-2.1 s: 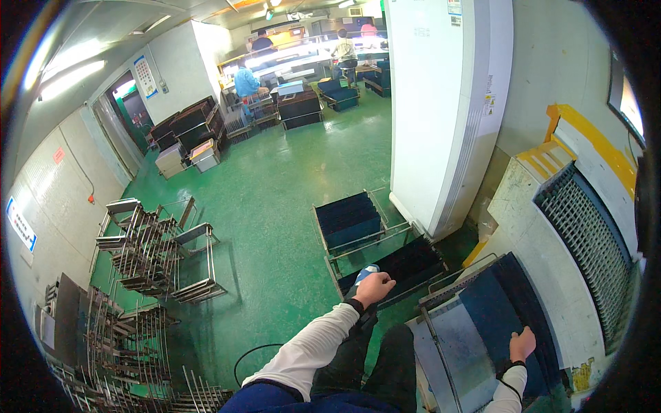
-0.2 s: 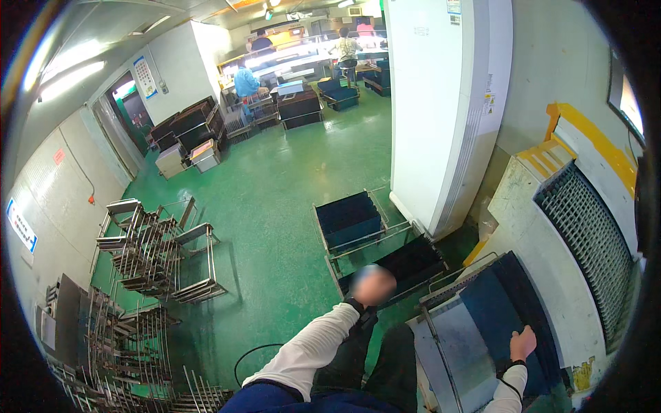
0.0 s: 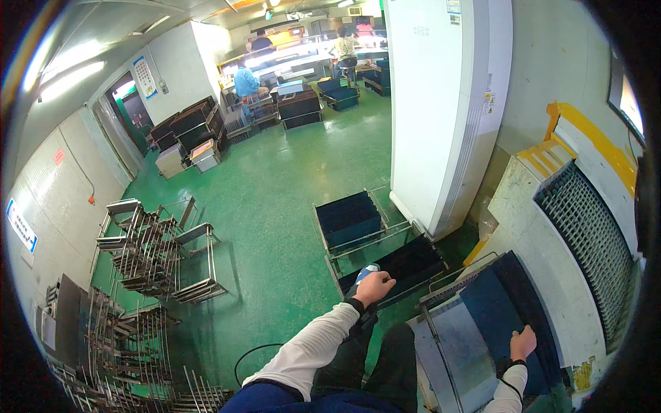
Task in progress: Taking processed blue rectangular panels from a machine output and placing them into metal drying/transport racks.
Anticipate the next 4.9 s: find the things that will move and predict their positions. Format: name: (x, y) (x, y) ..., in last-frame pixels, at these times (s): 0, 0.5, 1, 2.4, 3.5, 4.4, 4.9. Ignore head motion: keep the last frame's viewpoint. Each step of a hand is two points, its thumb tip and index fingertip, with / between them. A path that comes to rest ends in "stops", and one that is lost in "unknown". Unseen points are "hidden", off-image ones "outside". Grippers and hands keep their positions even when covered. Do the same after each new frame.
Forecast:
blue rectangular panel: (499, 329) (498, 329) (499, 329) (498, 329) (606, 269) (596, 236) (606, 224)
left hand: (394, 281)/(389, 282) (393, 282)/(388, 282) (394, 281)/(388, 282) (393, 282)/(387, 283) (378, 280)/(372, 280) (360, 278)/(353, 280) (369, 278)/(362, 279)
right hand: (517, 335)/(526, 330) (516, 335)/(526, 329) (516, 335)/(526, 331) (516, 335)/(525, 331) (614, 309)/(616, 306) (599, 261)/(596, 259) (598, 265)/(596, 259)

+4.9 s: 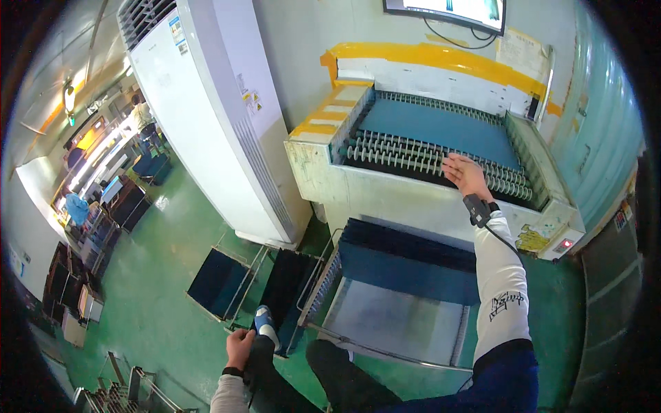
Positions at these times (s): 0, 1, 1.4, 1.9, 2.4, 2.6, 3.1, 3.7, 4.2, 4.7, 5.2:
blue rectangular panel: (411, 274) (411, 274) (411, 274) (411, 274) (411, 274) (411, 274) (411, 281) (456, 163) (440, 163) (437, 158) (434, 154)
left hand: (252, 332)/(249, 336) (249, 336)/(247, 340) (249, 337)/(248, 342) (255, 333)/(253, 338) (263, 328)/(261, 332) stops
right hand: (456, 159)/(450, 155) (435, 150)/(443, 137) (441, 147)/(451, 139) (429, 146)/(432, 136) (422, 281)/(424, 256) (421, 292)/(423, 262) (422, 280)/(429, 278) (511, 195)/(511, 190) (473, 184)/(467, 189) (471, 183)/(461, 187) (462, 184)/(466, 174)

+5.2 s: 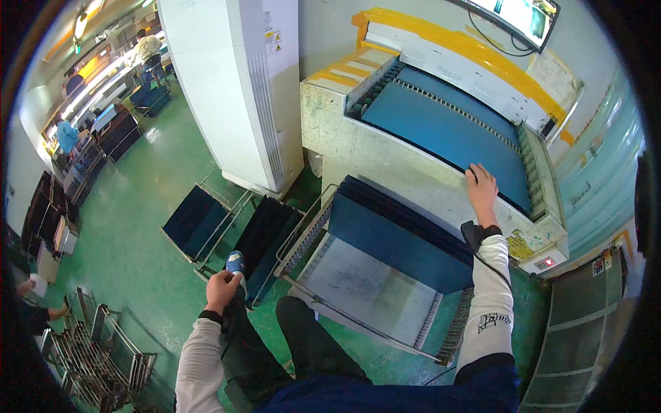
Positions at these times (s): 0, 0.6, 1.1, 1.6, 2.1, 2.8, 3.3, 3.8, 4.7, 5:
blue rectangular panel: (450, 136) (459, 118) stops
blue rectangular panel: (396, 242) (396, 242) (396, 242) (390, 253) (378, 251) (375, 264) (385, 258) (405, 267) (400, 255) (402, 255)
right hand: (469, 173)/(474, 165) (467, 170)/(472, 161) (412, 265)/(419, 250) (411, 251)/(418, 246) (413, 251)/(420, 244) (414, 256)/(417, 239) (407, 263)/(411, 244) (403, 259)/(408, 252) (403, 248)/(409, 240) (406, 249)/(409, 243)

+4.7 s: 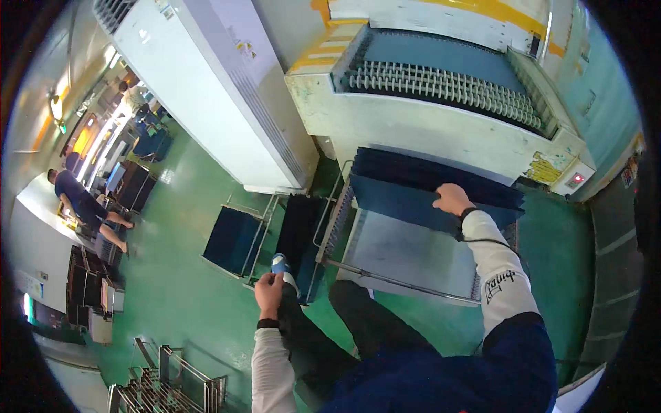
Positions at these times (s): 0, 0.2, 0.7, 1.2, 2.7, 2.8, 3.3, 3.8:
blue rectangular panel: (430, 206) (431, 206) (432, 208) (431, 207) (431, 207) (431, 206) (436, 197) (462, 94)
left hand: (278, 273)/(275, 277) (280, 273)/(277, 277) (280, 273)/(278, 277) (279, 273)/(278, 278) (280, 274)/(278, 278) (280, 274)/(278, 277) (285, 267)/(282, 271) (290, 264)/(287, 267)
right hand: (434, 202)/(437, 193) (437, 203)/(439, 196) (437, 204)/(440, 199) (434, 203)/(440, 197) (434, 202)/(440, 195) (434, 203)/(440, 196) (440, 194)/(444, 185) (506, 122)/(506, 114)

